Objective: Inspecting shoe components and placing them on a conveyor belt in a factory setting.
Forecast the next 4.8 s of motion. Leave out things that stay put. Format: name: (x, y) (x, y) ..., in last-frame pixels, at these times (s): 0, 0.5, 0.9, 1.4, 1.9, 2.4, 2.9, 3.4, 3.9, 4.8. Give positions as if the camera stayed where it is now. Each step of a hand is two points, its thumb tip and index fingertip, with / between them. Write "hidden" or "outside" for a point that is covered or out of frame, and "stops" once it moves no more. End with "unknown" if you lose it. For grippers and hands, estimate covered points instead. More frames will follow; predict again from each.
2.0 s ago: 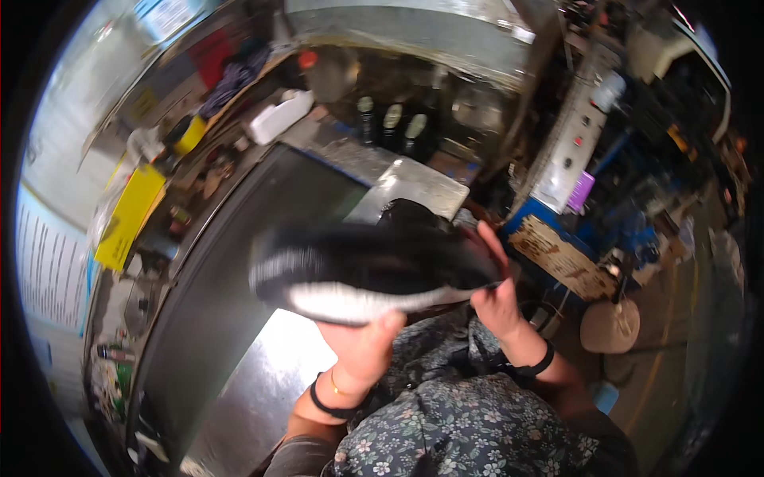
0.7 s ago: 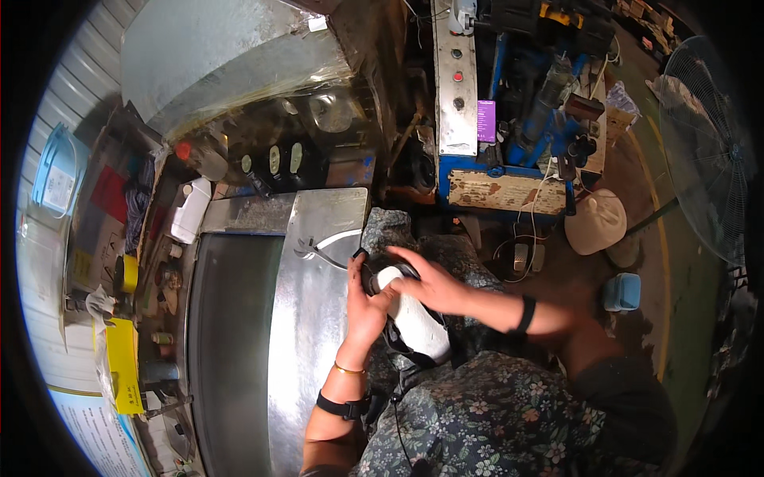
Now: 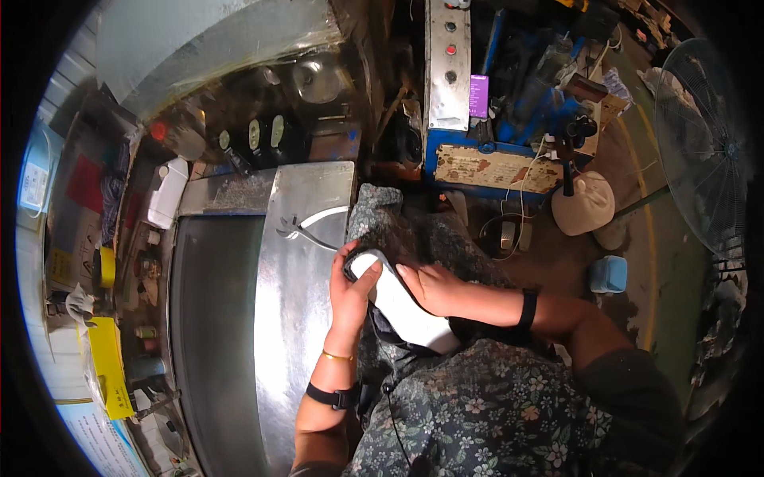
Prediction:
black leather shoe on a last: (400, 304) (409, 298) (363, 306) (364, 298) (386, 307) (371, 306) (378, 308) (471, 292) (322, 122) (313, 131)
black leather shoe on a last: hidden outside outside outside outside outside outside outside outside (241, 420)
left hand: (377, 263)/(361, 243) (385, 253)/(366, 231) (328, 262)/(325, 276) (355, 298)/(326, 286) (352, 239)/(357, 229) (350, 251)/(350, 232) (383, 272)/(338, 232) (399, 291)/(394, 268) (317, 385)/(312, 378) (258, 421)/(227, 402)
right hand: (401, 273)/(400, 264) (418, 289)/(420, 264) (362, 297)/(384, 269) (376, 286)/(380, 260) (397, 223)/(378, 216) (356, 237)/(338, 230) (371, 267)/(348, 233) (518, 254)/(498, 266) (323, 130)/(348, 109) (398, 240)/(392, 231)

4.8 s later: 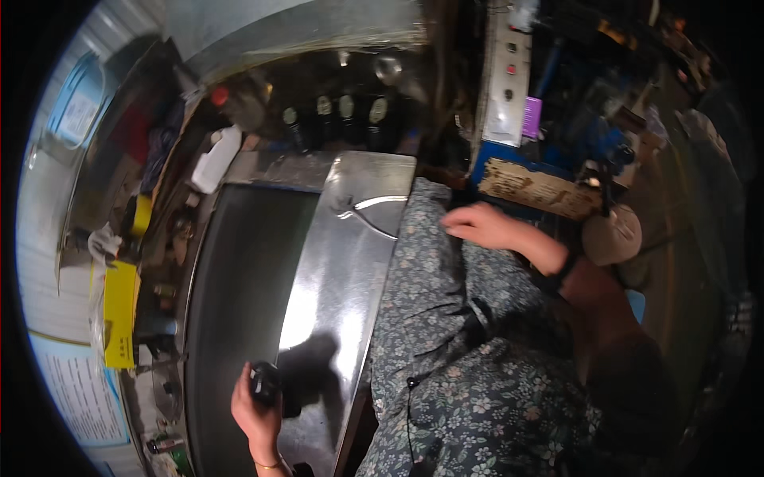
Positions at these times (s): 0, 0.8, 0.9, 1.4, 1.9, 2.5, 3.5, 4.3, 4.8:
black leather shoe on a last: (264, 384) (448, 278) (446, 262) (452, 265) (457, 272) (453, 278) (455, 285) (452, 269) (450, 280)
left hand: (274, 392)/(246, 367) (429, 231)/(407, 207) (421, 227)/(403, 205) (411, 224)/(405, 219) (430, 248)/(405, 208) (422, 245)/(399, 226) (441, 260)/(416, 236) (441, 240)/(416, 220) (431, 240)/(410, 222)
right hand: (451, 233)/(446, 224) (438, 244)/(429, 201) (442, 236)/(426, 196) (437, 232)/(436, 209) (416, 226)/(418, 216) (468, 282)/(468, 283) (506, 309)/(483, 289) (461, 257)/(464, 234) (467, 284)/(467, 251)

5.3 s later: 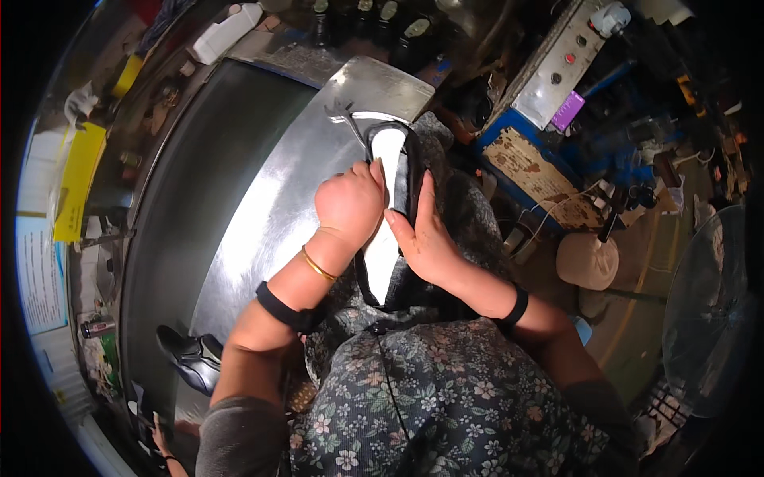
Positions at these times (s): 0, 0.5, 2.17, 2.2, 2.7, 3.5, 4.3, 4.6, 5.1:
black leather shoe on a last: (389, 215) (411, 232) (448, 257) (446, 248) (327, 40) (328, 16) stops
left hand: (378, 169)/(362, 182) (375, 146)/(399, 149) (339, 188)/(337, 172) (318, 183)/(316, 170) (280, 199)/(280, 182) (280, 201)/(279, 180) (296, 214)/(292, 198) (261, 276)/(255, 262) (343, 82)/(341, 75)
right hand: (395, 221)/(430, 181) (423, 246)/(448, 202) (522, 219)/(495, 221) (519, 213)/(491, 217) (327, 60)/(336, 22) outside/(47, 184) (398, 240)/(386, 206) (449, 254)/(441, 227) (403, 111)/(404, 99)

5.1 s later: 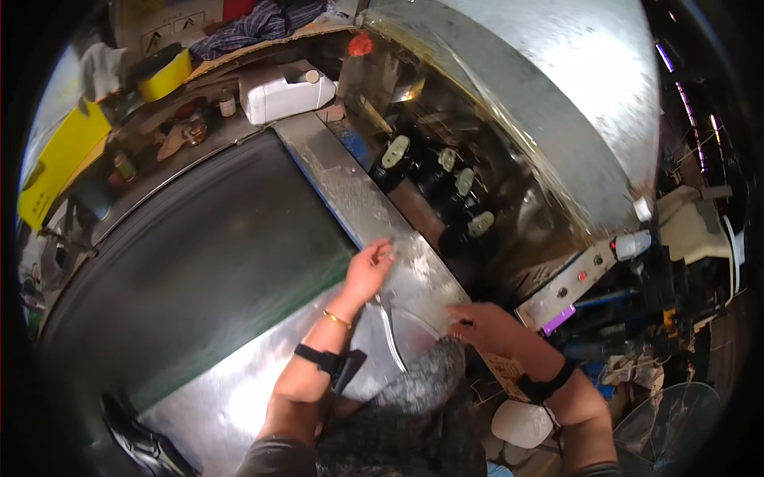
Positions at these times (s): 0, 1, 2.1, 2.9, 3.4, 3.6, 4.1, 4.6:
black leather shoe on a last: (143, 444) (143, 444) (143, 444) (143, 444) (251, 437) (274, 421) (289, 439) (463, 460)
left hand: (392, 257)/(390, 242) (405, 296)/(403, 270) (394, 290)/(399, 271) (125, 382)/(103, 369) (259, 445)/(267, 434) (269, 458)/(286, 446) (285, 438)/(241, 410) (380, 470)/(371, 414)
right hand: (449, 333)/(448, 312) (392, 111)/(398, 115) (412, 296)/(397, 276) (447, 441)/(451, 423) (451, 432)/(454, 420) (448, 427)/(451, 416) (439, 419)/(443, 409) (485, 390)/(493, 354)

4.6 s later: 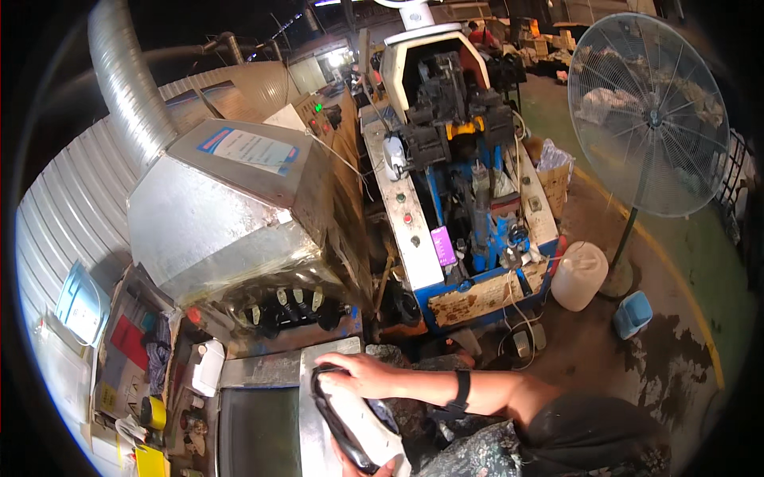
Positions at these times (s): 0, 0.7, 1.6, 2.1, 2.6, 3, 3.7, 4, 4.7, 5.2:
black leather shoe on a last: (358, 420) (419, 412) (411, 415) (421, 412) (396, 421) (397, 416) (409, 417) (412, 412) (396, 423) (443, 408)
left hand: (379, 464)/(346, 443) (391, 377)/(368, 369) (380, 395)/(362, 384) (388, 389)/(369, 380) (360, 407)/(358, 417) (377, 420)/(368, 422) (354, 386)/(366, 378) (370, 386)/(370, 370) (381, 402)/(361, 377) (339, 435)/(318, 427)
right hand: (327, 380)/(320, 363) (379, 368)/(366, 364) (410, 397)/(410, 394) (415, 389)/(415, 392) (400, 426)/(409, 397) (404, 425)/(405, 393) (385, 360)/(377, 367) (373, 371)/(368, 373) (379, 396)/(359, 376) (406, 377)/(401, 385)

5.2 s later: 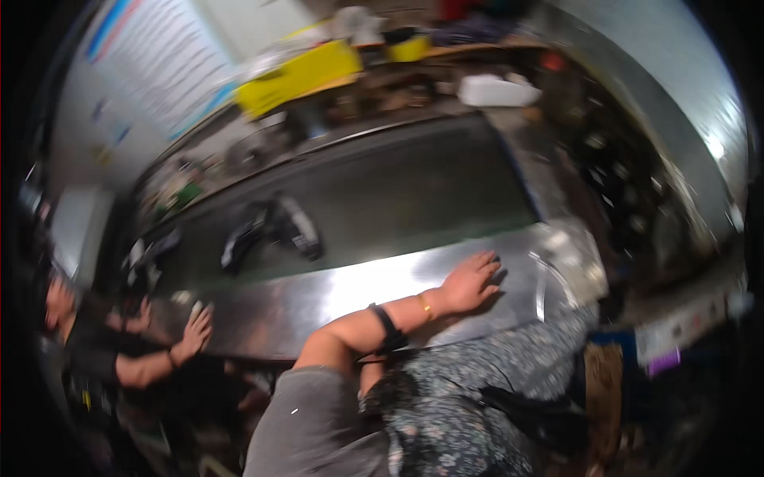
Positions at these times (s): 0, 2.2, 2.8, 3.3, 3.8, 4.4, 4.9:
right hand: (589, 397)/(571, 376) (550, 265)/(568, 242) stops

